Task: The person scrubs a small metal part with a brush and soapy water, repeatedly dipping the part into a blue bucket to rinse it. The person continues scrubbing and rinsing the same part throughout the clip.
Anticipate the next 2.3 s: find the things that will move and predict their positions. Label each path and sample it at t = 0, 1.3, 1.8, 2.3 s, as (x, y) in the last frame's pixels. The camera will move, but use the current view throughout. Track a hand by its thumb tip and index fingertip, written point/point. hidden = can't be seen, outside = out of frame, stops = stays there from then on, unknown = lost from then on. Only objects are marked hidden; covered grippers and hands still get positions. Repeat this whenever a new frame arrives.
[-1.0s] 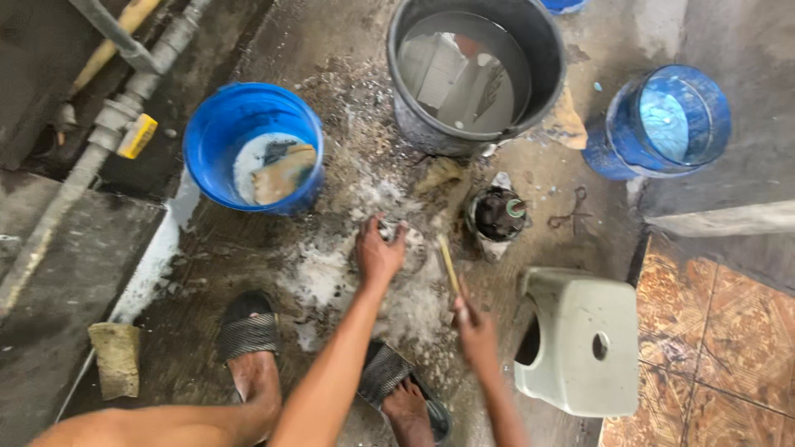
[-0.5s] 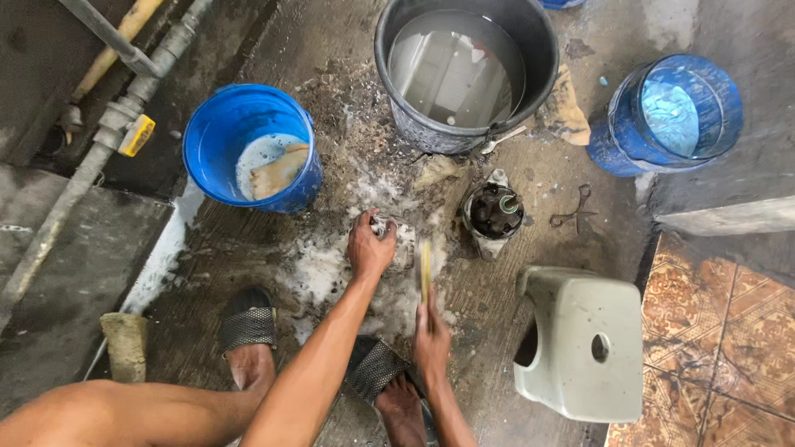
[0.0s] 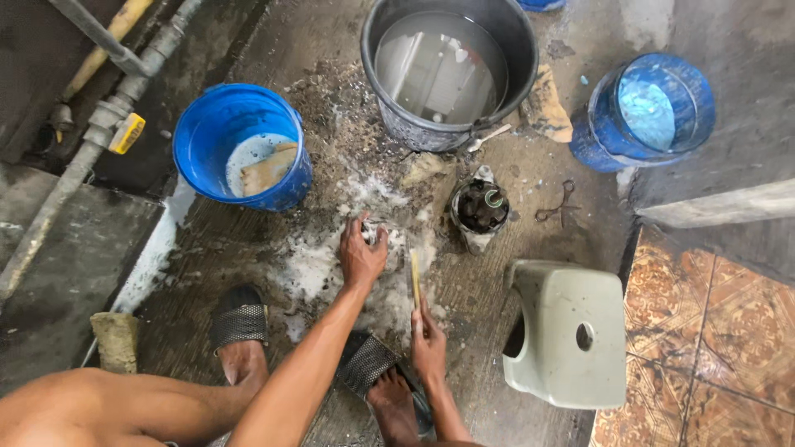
wooden-handled scrub brush: (415, 282) (415, 268) (436, 263) (399, 222)
soapy ribbed metal part: (371, 235) (380, 266) (374, 273) (367, 255)
left hand: (381, 228)/(367, 214) (378, 269)/(367, 249) (353, 256)/(343, 262) (348, 233)/(335, 244)
right hand: (417, 306)/(424, 287) (417, 298)/(423, 279) (421, 296)/(436, 280) (373, 266)/(396, 247)

